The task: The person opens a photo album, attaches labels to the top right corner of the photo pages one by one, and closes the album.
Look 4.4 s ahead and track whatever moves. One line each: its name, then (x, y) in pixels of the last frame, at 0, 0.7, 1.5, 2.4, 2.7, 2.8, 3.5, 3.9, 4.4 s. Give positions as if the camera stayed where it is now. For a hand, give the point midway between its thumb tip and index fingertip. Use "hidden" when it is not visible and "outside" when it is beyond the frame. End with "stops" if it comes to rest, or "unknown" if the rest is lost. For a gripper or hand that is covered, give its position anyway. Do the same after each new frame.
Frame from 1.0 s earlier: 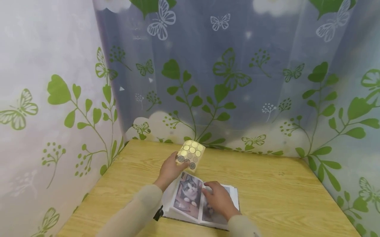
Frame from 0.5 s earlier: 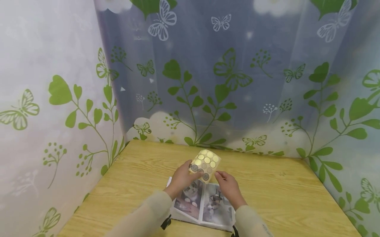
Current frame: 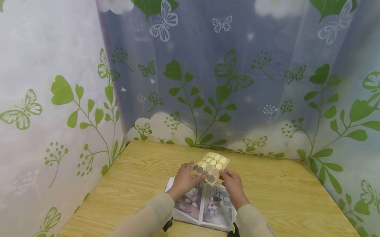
sheet of round stickers: (211, 168) (212, 167) (206, 163) (203, 169) (202, 173) (202, 176) (202, 174) (204, 175) (186, 174)
left hand: (199, 166) (202, 169) (200, 167) (202, 172) (204, 172) (204, 173) (202, 175) (197, 174) (181, 169)
right hand: (219, 168) (216, 170) (211, 179) (206, 172) (206, 174) (206, 175) (208, 175) (215, 173) (217, 179)

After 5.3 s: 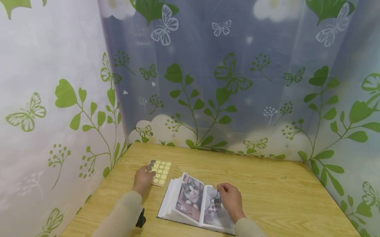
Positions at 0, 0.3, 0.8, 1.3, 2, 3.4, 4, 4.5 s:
round gold sticker label: (216, 187) (215, 187) (215, 187) (215, 186) (207, 184) (201, 187) (201, 187) hidden
left hand: (153, 166) (171, 166) (192, 180) (191, 196) stops
right hand: (217, 182) (216, 183) (217, 183) (217, 182) (208, 180) (200, 188) (198, 190) (197, 187)

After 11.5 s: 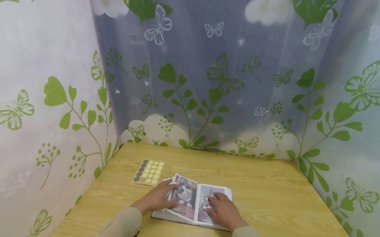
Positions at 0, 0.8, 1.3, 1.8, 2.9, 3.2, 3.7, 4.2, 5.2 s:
sheet of round stickers: (149, 172) (149, 172) (150, 173) (148, 172) (150, 171) (155, 169) (169, 164) (186, 158) (211, 173)
left hand: (179, 190) (149, 173) (142, 174) (141, 177) (144, 177) (148, 172) (161, 165) (177, 161) (199, 172)
right hand: (207, 199) (207, 200) (208, 200) (207, 199) (208, 199) (208, 199) (208, 198) (210, 196) (215, 176)

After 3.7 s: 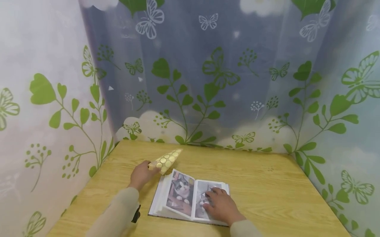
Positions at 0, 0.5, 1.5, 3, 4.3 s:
sheet of round stickers: (166, 161) (182, 156) (207, 170) (198, 169) (202, 172)
left hand: (157, 163) (173, 158) (196, 169) (197, 171) (199, 174)
right hand: (205, 194) (207, 193) (212, 173) (202, 171) (208, 173)

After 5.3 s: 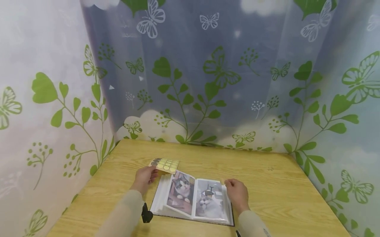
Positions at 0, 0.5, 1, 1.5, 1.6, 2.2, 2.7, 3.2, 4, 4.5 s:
sheet of round stickers: (164, 165) (157, 166) stops
left hand: (158, 165) (144, 164) (179, 164) (197, 193) (198, 196) stops
right hand: (225, 178) (227, 179) (228, 179) (227, 178) (227, 177) (221, 177) (216, 179) (216, 186) (208, 185) (207, 186)

